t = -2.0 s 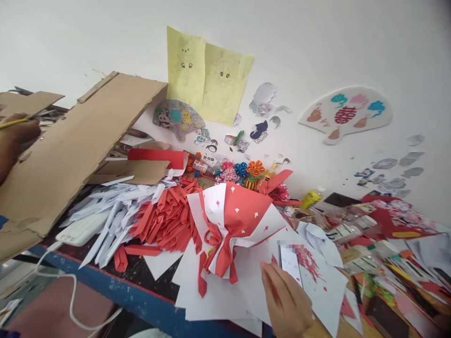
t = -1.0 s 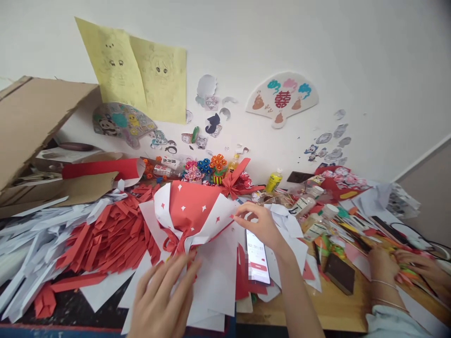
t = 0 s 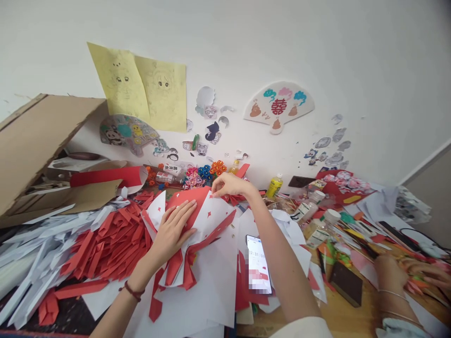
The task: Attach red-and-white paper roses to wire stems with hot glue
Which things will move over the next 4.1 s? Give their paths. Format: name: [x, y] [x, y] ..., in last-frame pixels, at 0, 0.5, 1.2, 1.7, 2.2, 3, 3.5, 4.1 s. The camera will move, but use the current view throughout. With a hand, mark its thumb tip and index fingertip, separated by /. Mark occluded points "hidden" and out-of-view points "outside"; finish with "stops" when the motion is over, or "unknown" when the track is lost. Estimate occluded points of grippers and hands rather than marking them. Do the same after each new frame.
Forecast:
left hand: [195, 228]/[196, 206] [192, 224]/[193, 203] [193, 225]/[193, 204] [192, 226]/[194, 205] [193, 226]/[193, 204] [193, 228]/[194, 207] [193, 229]/[195, 207] [166, 264]/[169, 259]
right hand: [214, 198]/[214, 197] [210, 196]/[210, 194] [213, 194]/[210, 194] [214, 194]/[210, 194] [209, 191]/[210, 190] [207, 200]/[210, 199] [214, 173]/[215, 175] [188, 255]/[197, 253]

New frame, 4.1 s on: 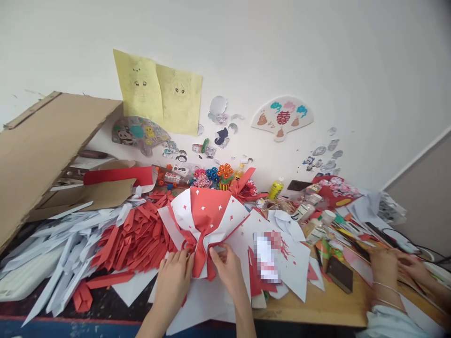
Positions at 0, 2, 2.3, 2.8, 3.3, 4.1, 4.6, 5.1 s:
red-and-white paper rose bouquet: [205, 221] [168, 199] [170, 198] [179, 199] [188, 195] [194, 181] [196, 182] [200, 184]
left hand: [191, 257]/[190, 253] [183, 218]/[183, 209] [179, 215]/[182, 204] [178, 216]/[183, 204] unknown
right hand: [212, 248]/[216, 247] [187, 241]/[206, 223] [189, 225]/[208, 213] [181, 232]/[197, 212] [181, 237]/[193, 214] [184, 216]/[203, 200] [183, 216]/[203, 201] [186, 217]/[207, 202]

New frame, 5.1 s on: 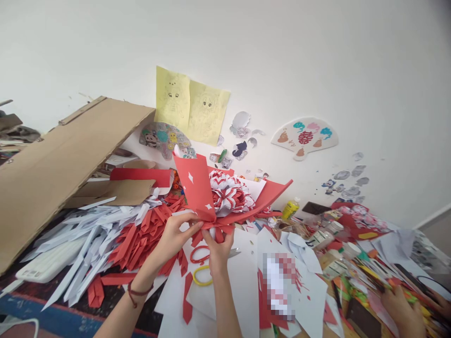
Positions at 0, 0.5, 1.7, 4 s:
red-and-white paper rose bouquet: [221, 195] [220, 192] [226, 173] hidden
left hand: [203, 223]/[202, 226] [203, 218]/[201, 224] [188, 201]/[191, 193] unknown
right hand: [206, 227]/[224, 214] [205, 224]/[224, 211] [213, 194]/[230, 184] unknown

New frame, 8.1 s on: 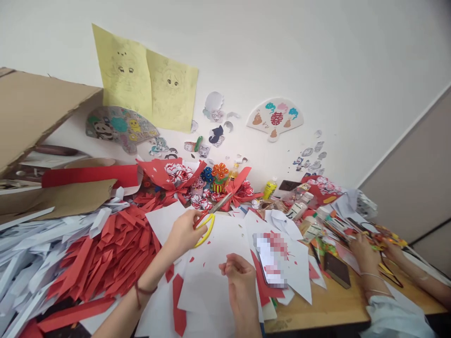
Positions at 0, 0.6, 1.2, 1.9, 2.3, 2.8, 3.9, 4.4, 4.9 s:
scissors with red and yellow handles: [211, 216] [202, 209] [193, 210] [195, 212] [195, 213] [194, 212] [203, 217] [209, 227] [208, 230]
left hand: [204, 226]/[204, 218] [211, 217]/[200, 213] [204, 209]/[194, 210] [204, 215]/[195, 216] [205, 217]/[195, 217] [206, 215]/[197, 216] [211, 222]/[201, 219] [217, 240]/[206, 226] [216, 241]/[206, 227]
right hand: [225, 262]/[228, 257] [215, 248]/[216, 243] [211, 249]/[210, 252] [223, 265]/[220, 258] [232, 271]/[221, 265] [230, 274]/[226, 262] [238, 263]/[231, 251] [232, 259]/[226, 244] [230, 262]/[226, 246]

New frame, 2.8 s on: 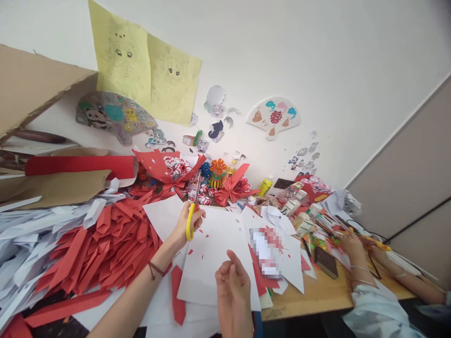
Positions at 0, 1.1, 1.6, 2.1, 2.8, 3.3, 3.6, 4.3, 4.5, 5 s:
scissors with red and yellow handles: [193, 206] [201, 209] [207, 217] [207, 219] [205, 221] [206, 219] [206, 220] [206, 227] [216, 230] [225, 240]
left hand: [207, 208]/[197, 209] [213, 214]/[202, 212] [220, 231]/[207, 218] [219, 233]/[207, 219] [219, 233]/[211, 219] [220, 230]/[210, 219] [221, 230]/[212, 220] [222, 236]/[211, 224] [223, 237]/[211, 226] [222, 244]/[217, 235]
right hand: [233, 264]/[228, 253] [240, 254]/[232, 243] [234, 251]/[227, 236] [232, 254]/[227, 238] [232, 255]/[227, 239] [236, 255]/[230, 239] [236, 255]/[232, 241] [227, 247]/[229, 243] [231, 245]/[232, 241] [233, 249]/[233, 246]

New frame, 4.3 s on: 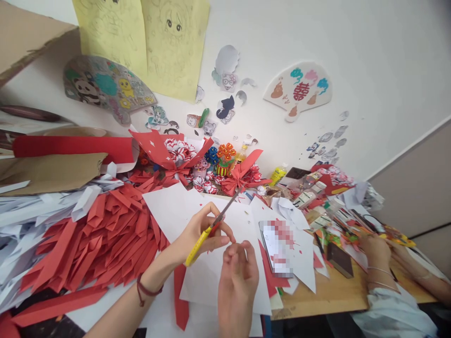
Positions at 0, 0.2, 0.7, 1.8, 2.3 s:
scissors with red and yellow handles: [212, 227] [223, 231] [234, 242] [223, 223] [223, 222]
left hand: [232, 241]/[218, 223] [232, 240]/[217, 226] [231, 246]/[224, 236] [224, 227]/[216, 221] [229, 229]/[216, 221]
right hand: [237, 253]/[239, 245] [241, 249]/[242, 242] [243, 251]/[242, 246] [256, 262]/[255, 252] [250, 265]/[253, 264]

